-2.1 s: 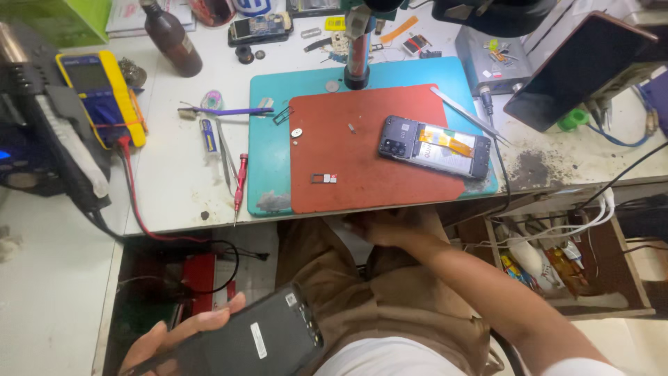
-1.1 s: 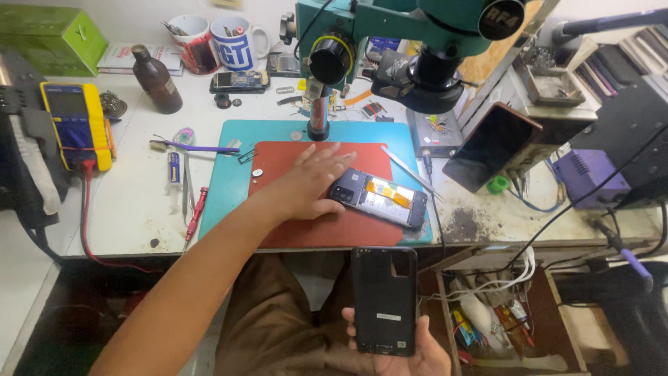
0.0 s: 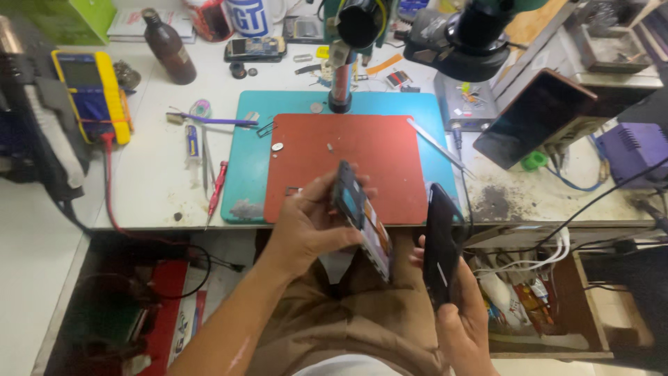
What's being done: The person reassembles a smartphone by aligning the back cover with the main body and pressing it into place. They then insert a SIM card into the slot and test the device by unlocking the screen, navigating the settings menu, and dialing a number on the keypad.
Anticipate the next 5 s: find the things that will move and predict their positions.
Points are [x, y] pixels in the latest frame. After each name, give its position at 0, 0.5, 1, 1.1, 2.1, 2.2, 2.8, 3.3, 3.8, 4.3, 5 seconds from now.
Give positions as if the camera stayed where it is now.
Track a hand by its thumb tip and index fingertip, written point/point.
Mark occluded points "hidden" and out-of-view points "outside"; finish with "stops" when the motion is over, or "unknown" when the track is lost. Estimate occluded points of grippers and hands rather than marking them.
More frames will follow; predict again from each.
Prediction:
dark phone back cover: [440, 251] [366, 260] [371, 256] [383, 253] [382, 204] [384, 198] stops
smartphone body with exposed battery: [362, 220] [339, 265] [331, 272] [326, 274] [285, 259] [290, 259] [331, 261] [335, 251] [337, 249] stops
straight silver tweezers: [439, 146] [439, 146] [439, 146] [439, 146] [439, 146] [439, 146] [433, 157] [409, 211] [386, 207] [367, 196] [367, 204]
left hand: [359, 238]/[352, 170] [342, 278]/[338, 213] [330, 281]/[330, 219] [321, 273]/[323, 216] [279, 245]/[299, 247] [290, 251]/[303, 247] [341, 269]/[341, 265] [345, 265]/[344, 259] [346, 264]/[344, 250] [345, 263]/[343, 252] [344, 256]/[342, 244]
right hand: [448, 303]/[441, 246] [361, 312]/[363, 261] [378, 307]/[377, 262] [387, 303]/[385, 257] [381, 232]/[380, 198] [396, 220]/[397, 190] [457, 178]/[459, 175] [420, 224]/[427, 218] [383, 221]/[393, 206] [363, 214]/[375, 202] [363, 220]/[375, 205]

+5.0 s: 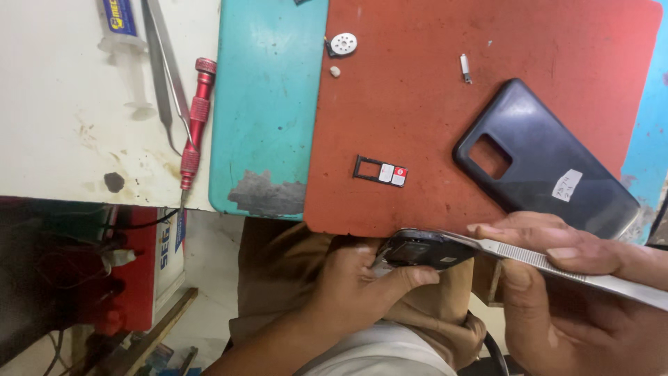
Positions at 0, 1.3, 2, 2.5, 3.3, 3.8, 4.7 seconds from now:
smartphone body with exposed battery: [420, 253] [414, 250] [413, 252] [415, 253] [409, 252] [407, 259] [424, 290]
straight silver tweezers: [569, 270] [554, 256] [553, 263] [553, 250] [578, 256] [614, 269] outside
left hand: [431, 274]/[426, 241] [425, 274]/[418, 237] [422, 276]/[418, 241] [425, 276]/[421, 243] [416, 274]/[411, 247] [418, 275]/[415, 257] [434, 283]/[431, 254]
right hand: [509, 254]/[558, 237] [498, 248]/[542, 218] [485, 248]/[533, 220] [484, 238]/[540, 216] [503, 247]/[565, 226] [540, 254]/[589, 238] [568, 287]/[642, 295]

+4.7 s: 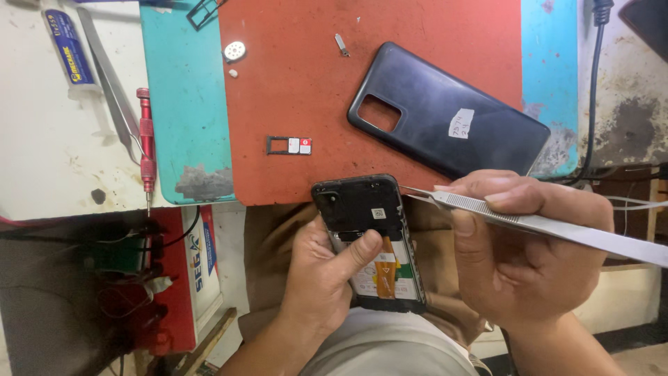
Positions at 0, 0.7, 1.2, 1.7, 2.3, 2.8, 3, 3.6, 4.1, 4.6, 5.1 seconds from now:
smartphone body with exposed battery: [371, 244] [372, 253] [376, 253] [377, 250] [380, 252] [378, 253] [375, 252] [298, 238] [224, 225] [273, 233] [319, 227]
straight silver tweezers: [548, 227] [582, 213] [554, 211] [560, 265] [574, 317] [587, 353] [577, 332] [639, 369] [651, 319] [436, 254] [553, 284]
left hand: [376, 235]/[375, 213] [367, 237]/[370, 223] [371, 237]/[375, 217] [373, 233]/[378, 220] [373, 234]/[375, 219] [369, 233]/[373, 215] [364, 231]/[370, 215] [285, 249]/[271, 221] [155, 299]/[168, 258] [221, 270]/[231, 226] [299, 249]/[298, 232]
right hand: [463, 207]/[520, 200] [515, 198]/[581, 185] [457, 197]/[544, 173] [468, 243]/[556, 228] [471, 290]/[540, 278] [482, 321]/[547, 316] [471, 301]/[523, 302] [540, 322]/[621, 335] [525, 296]/[579, 288] [443, 265]/[455, 248] [518, 290]/[480, 276]

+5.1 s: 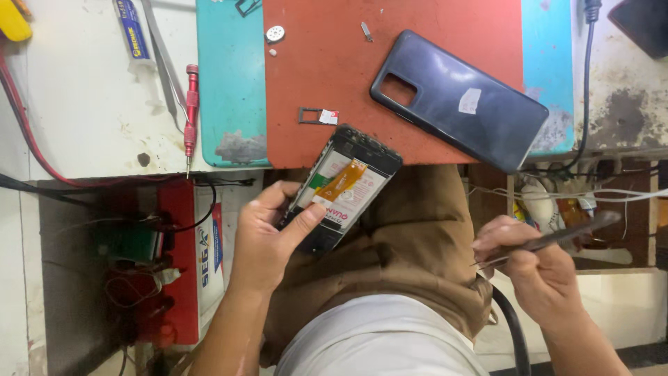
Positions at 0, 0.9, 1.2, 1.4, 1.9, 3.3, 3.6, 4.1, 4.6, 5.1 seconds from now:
smartphone body with exposed battery: [338, 191] [348, 189] [349, 188] [350, 186] [352, 187] [354, 196] [363, 191] [373, 185] [375, 187] [377, 195]
straight silver tweezers: [547, 241] [446, 80] [423, 83] [405, 62] [424, 76] [536, 141] [557, 165] [570, 198] [587, 265] [589, 292]
left hand: [319, 209]/[319, 196] [328, 206]/[323, 192] [330, 206]/[325, 191] [329, 205]/[324, 192] [329, 206]/[326, 191] [339, 215]/[336, 196] [356, 211]/[357, 193] [371, 206]/[373, 185] stops
right hand: [516, 248]/[482, 240] [474, 133]/[501, 117] [425, 136]/[462, 100] [398, 122]/[433, 81] [417, 136]/[458, 100] [449, 157]/[493, 145] [441, 167]/[484, 155] [448, 198]/[491, 181] [456, 244]/[501, 233] [456, 258]/[504, 250]

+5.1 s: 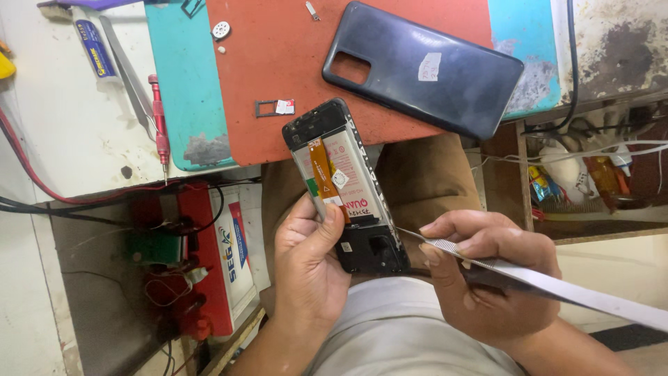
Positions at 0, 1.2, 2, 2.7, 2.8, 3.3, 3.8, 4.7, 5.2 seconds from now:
smartphone body with exposed battery: [344, 189] [169, 221] [192, 262] [245, 265] [239, 274] [272, 236] [317, 201] [319, 228] [312, 250]
straight silver tweezers: [543, 282] [651, 32] outside stops
purple toothbrush: [99, 4] [99, 4] outside outside outside [472, 115] [436, 192] [381, 232] [403, 248]
left hand: [333, 204]/[346, 180] [195, 263]/[181, 236] [202, 284]/[191, 258] [243, 282]/[241, 247] [240, 281]/[234, 247] [269, 242]/[266, 229] [308, 213]/[300, 196] [311, 236]/[302, 218] [297, 253]/[289, 234]
right hand: [432, 250]/[480, 238] [619, 60]/[658, 41] [429, 178]/[432, 150] [65, 4]/outside [86, 11]/outside [450, 148]/[432, 115] [454, 197]/[445, 165] [403, 253]/[373, 240] [403, 273]/[368, 260]

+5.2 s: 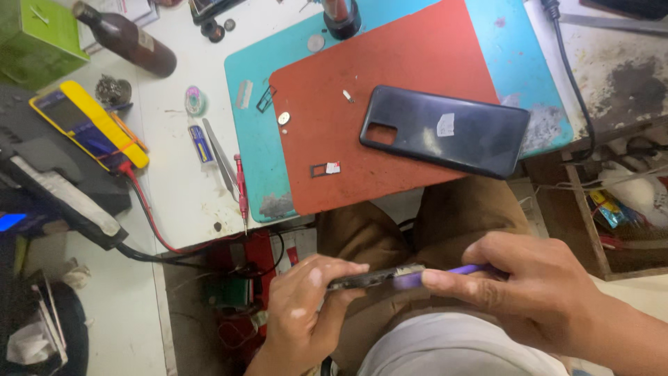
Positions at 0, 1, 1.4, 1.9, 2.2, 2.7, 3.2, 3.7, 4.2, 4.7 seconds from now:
smartphone body with exposed battery: [374, 278] [372, 274] [347, 294] [333, 273] [328, 264] [304, 267] [277, 252] [299, 266] [315, 244] [412, 292]
purple toothbrush: [454, 273] [502, 258] [478, 244] [415, 262] [399, 264] [392, 246] [437, 266] [366, 259] [479, 236] [415, 265]
left hand: [362, 282]/[355, 266] [359, 283]/[353, 265] [347, 297]/[334, 279] [335, 281]/[323, 256] [322, 278]/[310, 249] [287, 284]/[287, 252] [250, 274]/[258, 255] [286, 283]/[286, 253] [281, 254]/[283, 231] [385, 321]/[382, 278]
right hand: [456, 294]/[419, 280] [515, 269]/[476, 251] [503, 262]/[447, 236] [434, 274]/[408, 252] [420, 275]/[379, 263] [428, 264]/[384, 247] [439, 300]/[412, 264] [403, 275]/[346, 266] [441, 283]/[441, 243] [395, 296]/[405, 274]

